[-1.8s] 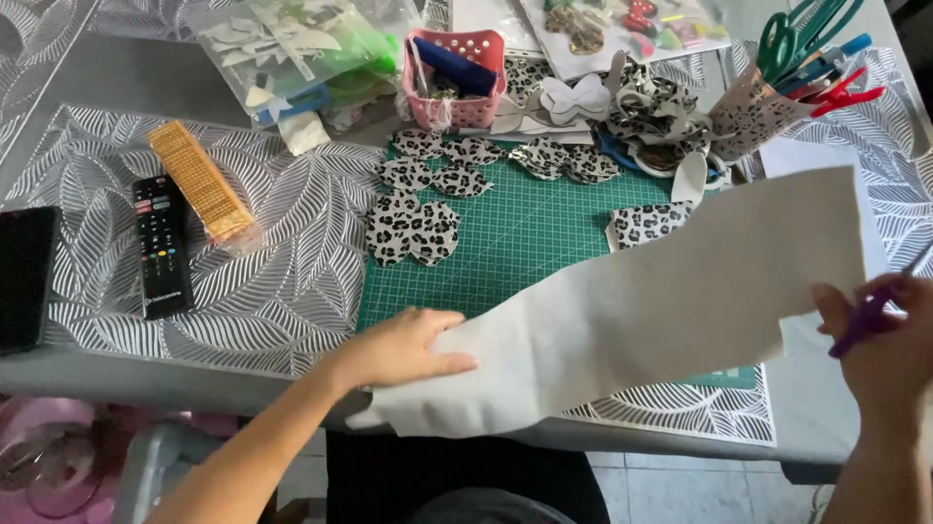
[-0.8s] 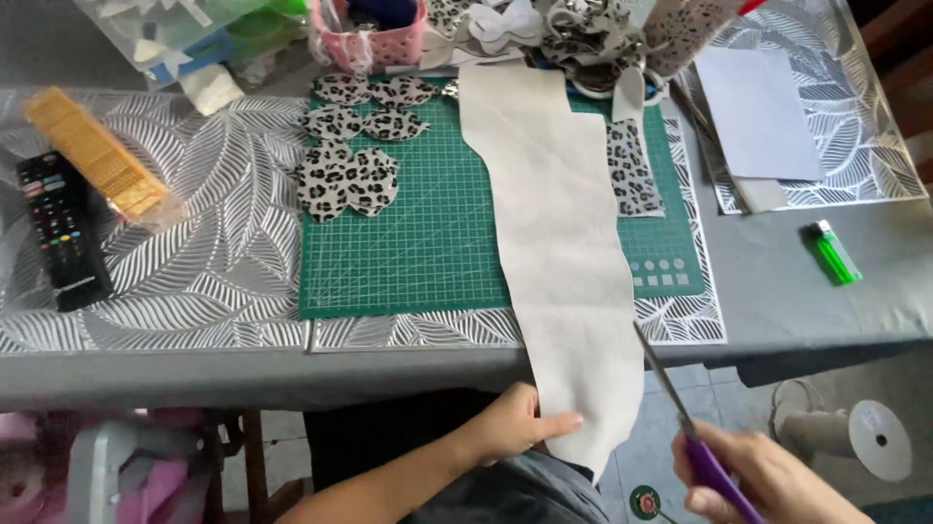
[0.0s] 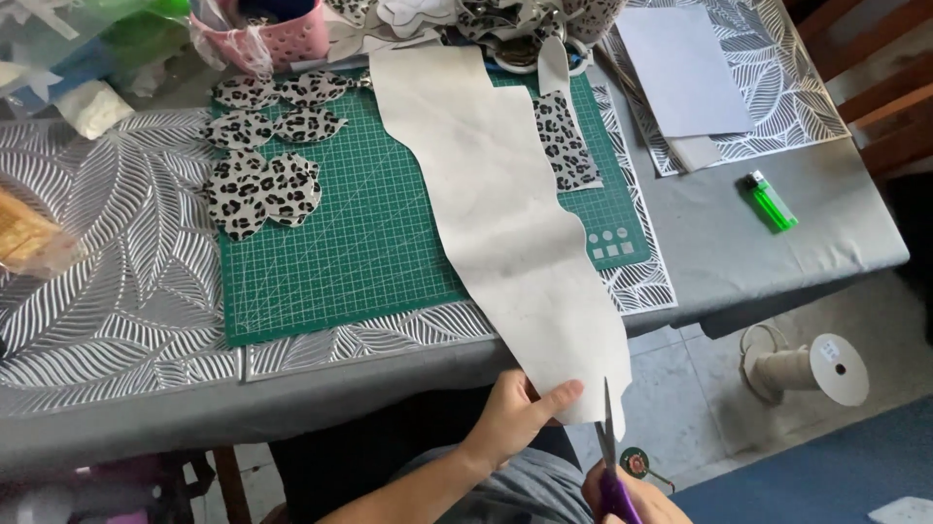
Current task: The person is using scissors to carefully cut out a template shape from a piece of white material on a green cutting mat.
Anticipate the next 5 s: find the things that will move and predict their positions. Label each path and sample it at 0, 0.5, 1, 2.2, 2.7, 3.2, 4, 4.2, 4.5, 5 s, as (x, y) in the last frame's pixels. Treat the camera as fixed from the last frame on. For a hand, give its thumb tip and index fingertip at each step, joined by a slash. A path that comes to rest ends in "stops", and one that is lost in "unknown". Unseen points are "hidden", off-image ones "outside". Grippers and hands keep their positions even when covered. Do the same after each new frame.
long white fabric strip with leopard-print reverse: (507, 233) (503, 232) (502, 230) (482, 237) (473, 247) (469, 210) (463, 204) (459, 201) stops
purple-handled scissors: (611, 469) (599, 466) (584, 485) (601, 395) (612, 320) (574, 402) (525, 374) (524, 373) (514, 377) (503, 363)
left hand: (578, 385)/(581, 372) (573, 386)/(582, 374) (545, 382)/(555, 376) (480, 419)/(491, 388) (480, 379)/(475, 386) (468, 298)/(475, 278) (462, 313)/(458, 275) (459, 316)/(453, 273) (462, 317)/(452, 267) (466, 319)/(447, 281)
right hand: (589, 503)/(598, 511) (581, 498)/(584, 506) (554, 505)/(570, 463) (578, 442)/(554, 400) (585, 359)/(557, 309) (549, 442)/(564, 427) (506, 424)/(519, 413) (505, 423)/(518, 410) (498, 427)/(506, 406) (483, 412)/(501, 393)

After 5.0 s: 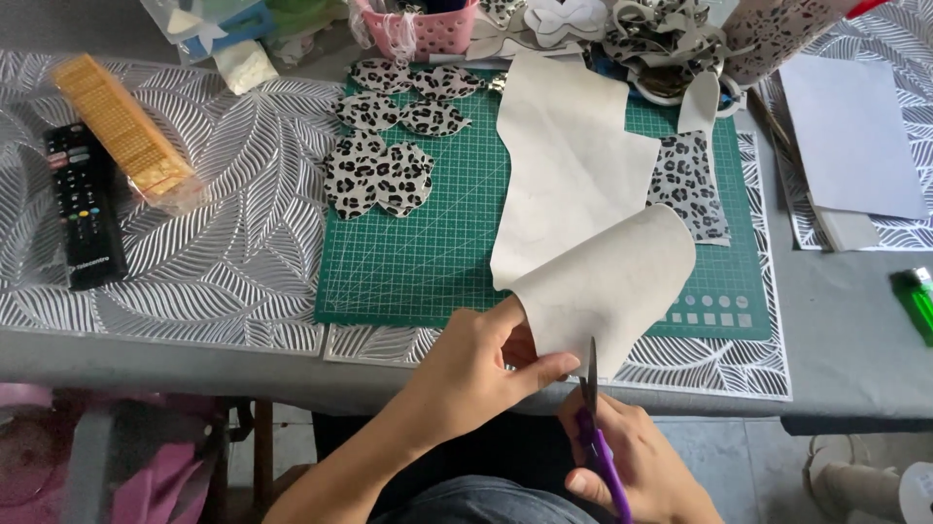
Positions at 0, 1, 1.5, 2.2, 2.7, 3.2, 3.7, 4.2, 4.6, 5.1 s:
long white fabric strip with leopard-print reverse: (588, 240) (587, 242) (585, 244) (593, 231) (576, 236) (567, 236) (558, 231) stops
purple-handled scissors: (592, 422) (593, 416) (593, 416) (617, 420) (610, 416) (607, 414) (601, 407) (597, 405) (600, 401) (604, 408)
left hand: (572, 371)/(554, 320) (577, 378)/(559, 327) (583, 372)/(579, 319) (602, 356)/(582, 294) (603, 356)/(589, 359) (595, 357)/(580, 368) (580, 352)/(564, 313) (576, 349)/(558, 317) (586, 355)/(558, 301) (577, 359)/(549, 287)
right hand: (568, 477)/(578, 451) (567, 470)/(581, 454) (570, 472)/(584, 458) (600, 479)/(579, 452) (591, 464)/(561, 431) (587, 463)/(562, 426) (579, 458)/(566, 441) (561, 458)/(568, 448) (580, 468)/(564, 445) (581, 471)/(587, 459)

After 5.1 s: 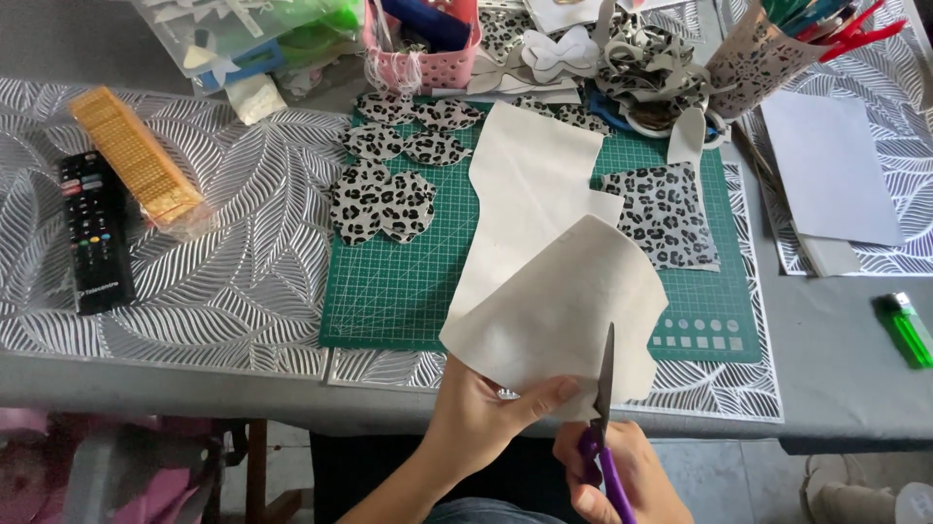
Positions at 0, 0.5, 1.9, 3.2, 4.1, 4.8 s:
long white fabric strip with leopard-print reverse: (551, 268) (558, 274) (565, 288) stops
left hand: (573, 384)/(546, 314) (579, 396)/(554, 324) (571, 409)/(557, 358) (564, 410)/(498, 392) (549, 415)/(541, 367) (551, 411)/(533, 339)
right hand: (578, 493)/(584, 482) (588, 501)/(577, 483) (589, 512)/(588, 493) (601, 513)/(600, 492) (596, 508)/(601, 487) (593, 503)/(593, 485)

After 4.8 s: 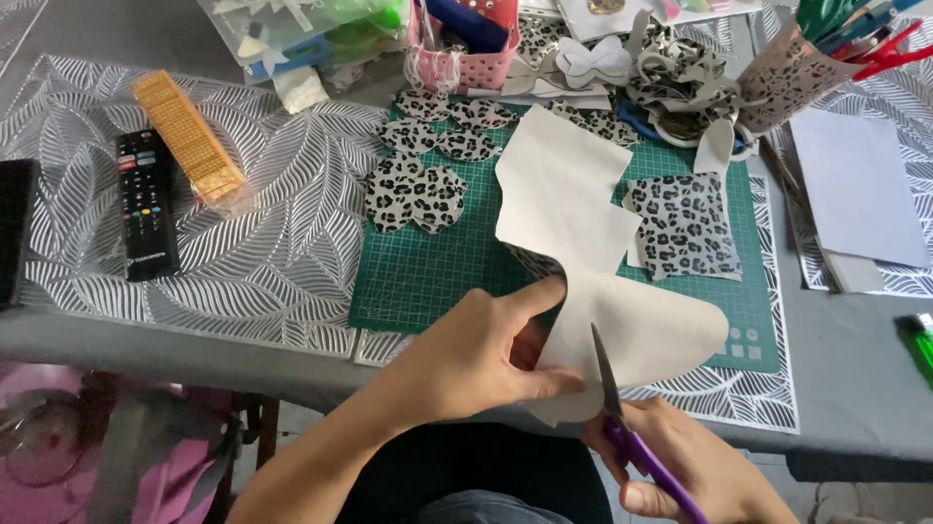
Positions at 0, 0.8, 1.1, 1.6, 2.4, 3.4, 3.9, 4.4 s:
long white fabric strip with leopard-print reverse: (598, 284) (601, 281) (613, 284) (619, 288) (590, 290) (594, 295) (591, 304) (596, 303)
purple-handled scissors: (617, 424) (627, 429) (624, 429) (628, 431) (618, 436) (606, 453) (605, 440) (607, 433)
left hand: (582, 397)/(567, 329) (574, 414)/(597, 297) (577, 413)/(607, 294) (576, 420)/(617, 299) (577, 423)/(590, 321) (588, 404)/(588, 328) (586, 417)/(586, 347) (590, 419)/(588, 350)
right hand: (622, 485)/(615, 476) (625, 493)/(626, 473) (632, 492)/(621, 470) (638, 508)/(640, 476) (607, 491)/(624, 482) (564, 495)/(581, 490) (558, 496)/(551, 424) (561, 490)/(556, 441)

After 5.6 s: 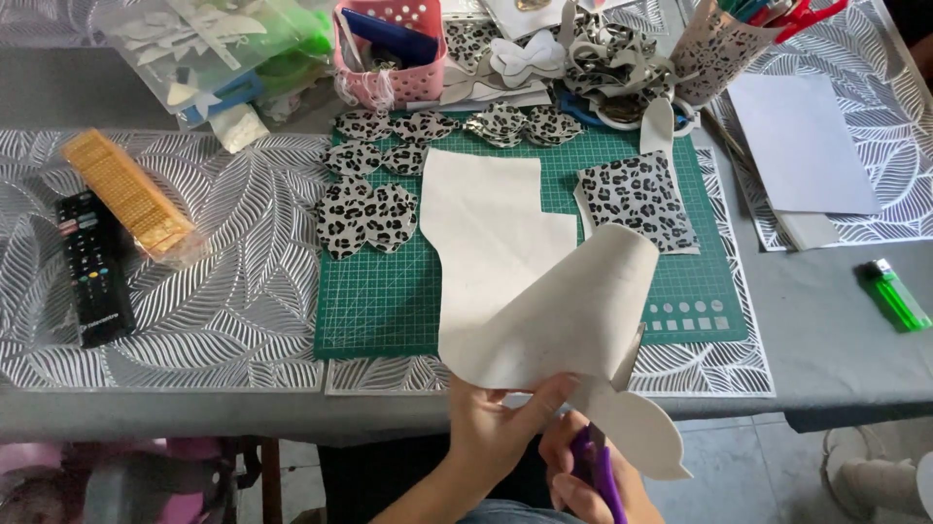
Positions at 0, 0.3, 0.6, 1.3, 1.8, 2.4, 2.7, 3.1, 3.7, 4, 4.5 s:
long white fabric strip with leopard-print reverse: (539, 298) (536, 303) (534, 304) (531, 301) (530, 301) (531, 310) (527, 310) (527, 314) (534, 312) stops
left hand: (570, 380)/(548, 336) (573, 391)/(557, 367) (571, 394)/(556, 377) (565, 379)/(541, 356) (568, 386)/(542, 366) (567, 397)/(538, 343) (563, 399)/(537, 346) (555, 403)/(536, 365) (565, 409)/(510, 413) (556, 409)/(529, 379) (551, 400)/(521, 377)
right hand: (556, 480)/(568, 471) (555, 487)/(556, 463) (554, 485)/(551, 458) (545, 481)/(543, 449) (557, 482)/(555, 460) (570, 488)/(570, 449) (570, 485)/(567, 452) (566, 495)/(607, 498) (584, 485)/(559, 452) (566, 487)/(593, 488) (564, 488)/(592, 486)

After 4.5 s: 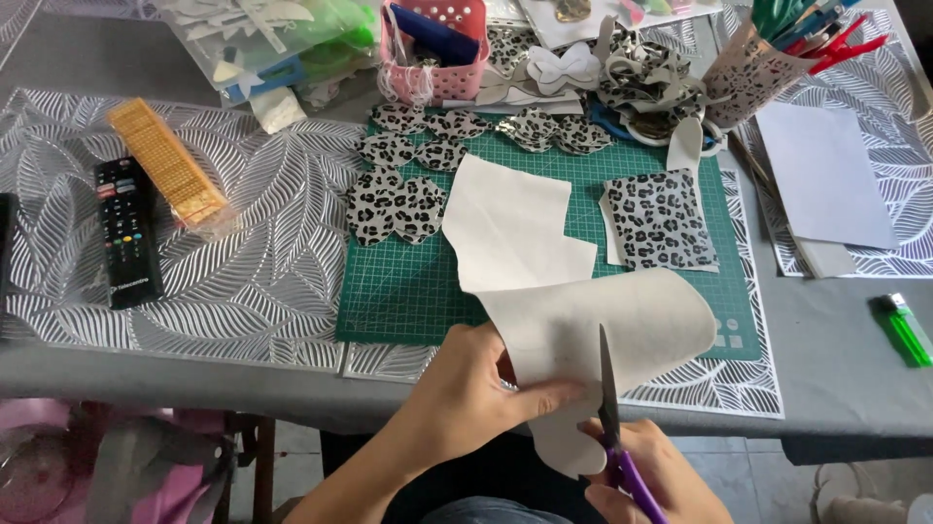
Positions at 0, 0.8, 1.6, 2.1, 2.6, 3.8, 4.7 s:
long white fabric strip with leopard-print reverse: (571, 306) (578, 304) (575, 307) (580, 311) (579, 309) (601, 306) (605, 308)
purple-handled scissors: (612, 440) (614, 433) (624, 437) (623, 431) (629, 427) (643, 416) (651, 417)
left hand: (581, 396)/(549, 373) (580, 403)/(553, 366) (566, 400)/(566, 341) (573, 414)/(554, 374) (569, 408)/(547, 354) (570, 399)/(594, 323) (565, 405)/(588, 335)
right hand: (583, 485)/(609, 486) (585, 483)/(619, 484) (593, 486)/(636, 498) (620, 482)/(626, 474) (627, 488)/(642, 473) (643, 471)/(664, 453) (660, 468)/(673, 453)

